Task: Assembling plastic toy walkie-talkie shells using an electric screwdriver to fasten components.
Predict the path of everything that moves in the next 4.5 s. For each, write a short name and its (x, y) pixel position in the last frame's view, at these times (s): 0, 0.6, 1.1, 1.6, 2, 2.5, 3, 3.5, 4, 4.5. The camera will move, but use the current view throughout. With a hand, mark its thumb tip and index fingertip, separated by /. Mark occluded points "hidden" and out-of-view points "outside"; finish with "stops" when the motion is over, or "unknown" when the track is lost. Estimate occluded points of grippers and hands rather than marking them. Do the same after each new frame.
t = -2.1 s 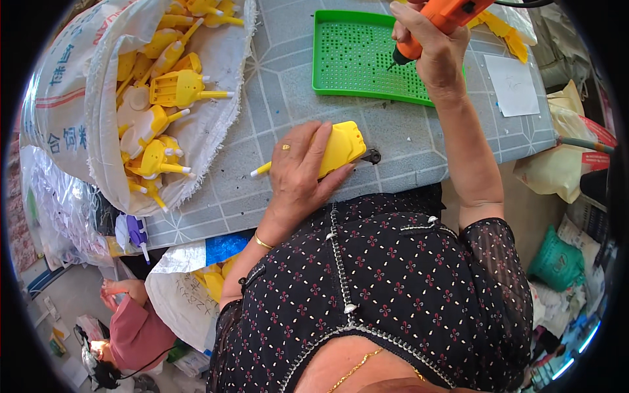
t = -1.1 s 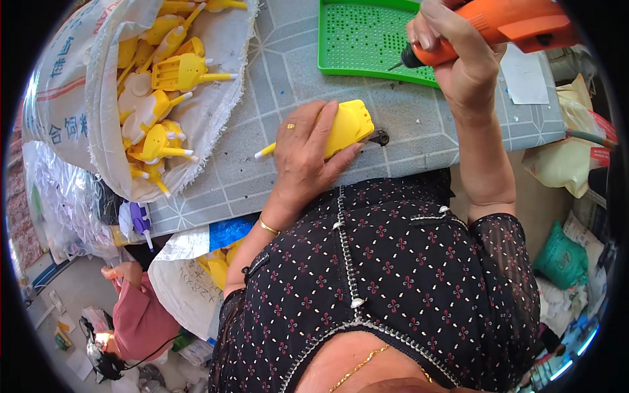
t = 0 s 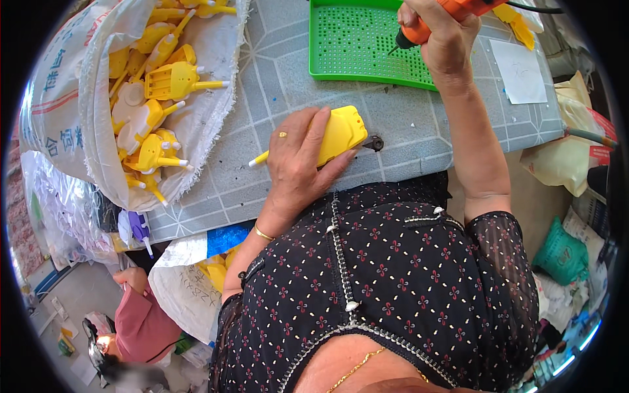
orange electric screwdriver: (450, 10) (477, 39) (469, 41) (471, 58) (449, 49) (456, 17) outside (515, 1) stops
yellow toy walkie-talkie shell: (326, 137) (328, 135) (328, 136) (331, 134) (332, 133) (311, 118) (209, 286) hidden hidden hidden
yellow toy walkie-talkie shell: (173, 82) (173, 82) (173, 82) (173, 82) (173, 82) (173, 82) (173, 82) (174, 81) (223, 199) (276, 160)
left hand: (347, 153)/(327, 111) (347, 150)/(327, 110) (347, 152)/(326, 112) (350, 151)/(330, 111) (356, 154)/(334, 109) (335, 134)/(317, 91) (229, 295)/(213, 270) (238, 269)/(221, 255) (171, 185)/(242, 168) (222, 163)/(295, 129)
right hand: (445, 6)/outside (430, 52)/(436, 20) (385, 57)/(406, 34) (380, 104)/(416, 88) (354, 121)/(373, 103) (391, 47)/(409, 37) (338, 63)/(337, 37) (223, 79)/(222, 77) (304, 156)/(299, 153) (496, 18)/(495, 20)

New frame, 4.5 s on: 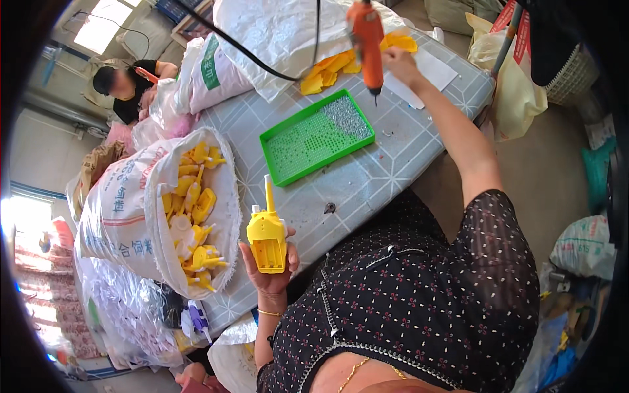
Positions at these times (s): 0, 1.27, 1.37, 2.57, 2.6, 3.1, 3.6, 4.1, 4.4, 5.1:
orange electric screwdriver: (368, 41) (368, 41) (368, 41) (368, 41) (368, 41) (368, 41) (368, 41) (363, 74) (317, 83) (289, 87)
yellow toy walkie-talkie shell: (267, 241) (279, 236) (274, 241) (267, 246) (267, 246) (272, 227) (285, 219) (283, 228) (284, 228) (282, 223)
yellow plastic battery cover: (397, 43) (281, 231) (276, 237) (283, 249) (283, 248) (288, 220) (296, 209) (299, 209) (301, 207) (297, 212)
left hand: (235, 246)/(272, 220) (266, 248)/(276, 218) (260, 253)/(274, 222) (267, 259)/(266, 227) (268, 259)/(266, 227) (294, 247)/(293, 241) (307, 225)/(280, 206) (314, 222)/(286, 205) (316, 223)/(287, 204) (307, 227)/(280, 208)
right hand: (378, 55)/(383, 56) (300, 228)/(278, 213) (302, 241)/(272, 228) (309, 257)/(276, 247) (309, 257)/(276, 247) (303, 228)/(279, 211) (309, 214)/(289, 193) (364, 68)/(358, 58) (315, 77)/(303, 78) (271, 109)/(275, 105)

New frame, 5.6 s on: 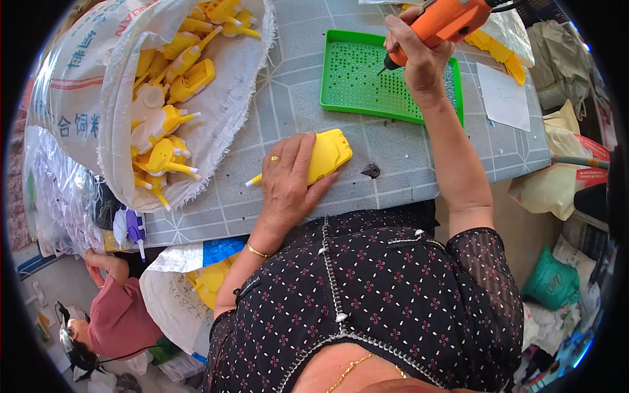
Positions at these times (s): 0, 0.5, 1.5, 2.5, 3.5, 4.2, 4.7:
orange electric screwdriver: (440, 25) (467, 54) (435, 91) (430, 94) (462, 115) (460, 115) (484, 122)
left hand: (331, 175)/(313, 134) (331, 174)/(313, 134) (333, 173)/(314, 133) (333, 172)/(348, 146) (334, 161)/(330, 155) (342, 159)/(332, 156) (339, 164)/(341, 159)
right hand: (396, 25)/(405, 26) (420, 35)/(432, 31) (367, 93)/(386, 75) (355, 98)/(374, 81) (397, 114)/(417, 87) (392, 113)/(410, 88) (439, 109)/(439, 68)

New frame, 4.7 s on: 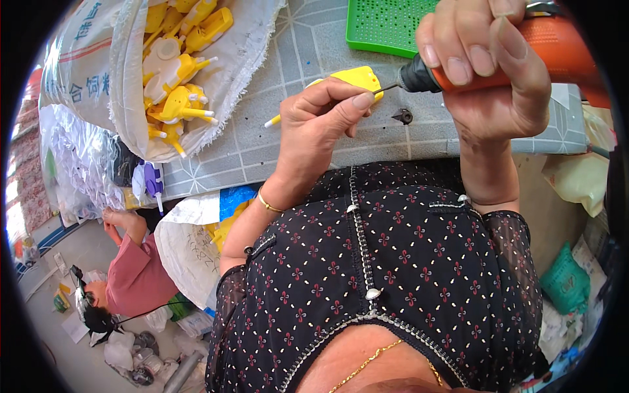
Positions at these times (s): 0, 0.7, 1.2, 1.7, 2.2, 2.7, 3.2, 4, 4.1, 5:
orange electric screwdriver: (531, 55) (532, 57) (534, 57) (529, 54) (514, 42) (489, 29) (493, 34) (491, 35) (494, 37) (470, 30)
left hand: (365, 101)/(367, 96) (339, 81)/(358, 107) (344, 87)/(361, 114) (344, 90)/(356, 110) (340, 79)/(337, 75) (372, 100)/(365, 81) (371, 93)/(364, 86) (371, 94)/(361, 93) (373, 98)/(360, 89) (373, 112)/(356, 74)
right hand: (478, 6)/outside (542, 44)/outside (528, 28)/outside outside outside (467, 72)/(479, 38) (408, 13)/(434, 1) (400, 13)/(431, 5) (381, 4)/outside (386, 20)/(408, 15)

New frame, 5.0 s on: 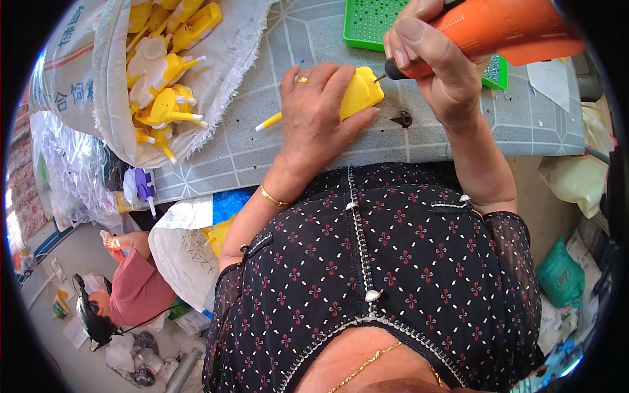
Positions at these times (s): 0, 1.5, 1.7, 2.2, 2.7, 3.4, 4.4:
orange electric screwdriver: (484, 35) (558, 48) (571, 53) hidden hidden hidden hidden
yellow toy walkie-talkie shell: (156, 81) (156, 81) (156, 81) (156, 71) (215, 57) (308, 53) (370, 76)
yellow plastic battery cover: hidden hidden hidden hidden hidden (327, 21) (404, 37)
left hand: (372, 113)/(354, 73) (220, 250)/(201, 234) (174, 117)/(159, 93) (152, 66)/(151, 57) (195, 36)/(223, 30) (279, 32)/(306, 24) (301, 79)/(358, 57)
right hand: (395, 20)/(419, 15) (521, 21)/(523, 23) (542, 25)/(547, 27) (505, 24)/(506, 9) outside (356, 11)/outside (425, 55)/(413, 42)

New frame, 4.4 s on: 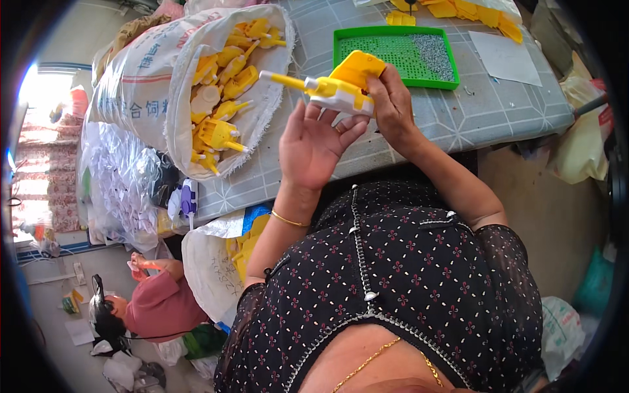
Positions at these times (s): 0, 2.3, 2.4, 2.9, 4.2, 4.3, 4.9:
yellow toy walkie-talkie shell: (340, 96) (310, 97) (310, 97) (314, 97) (336, 101) (333, 100) (346, 99)
yellow plastic battery cover: (358, 69) (337, 117) (338, 118) (338, 119) (360, 108) stops
left hand: (299, 102)/(333, 87) (298, 98)/(331, 88) (298, 98)/(332, 87) (302, 95)/(337, 88) (344, 133)/(321, 102) (352, 130)/(328, 93) (367, 126)/(348, 94)
right hand: (372, 75)/(366, 71) (357, 146)/(337, 103) (358, 146)/(337, 103) (358, 145)/(338, 107) (375, 122)/(359, 94) (374, 124)/(358, 95) (461, 101)/(464, 90)

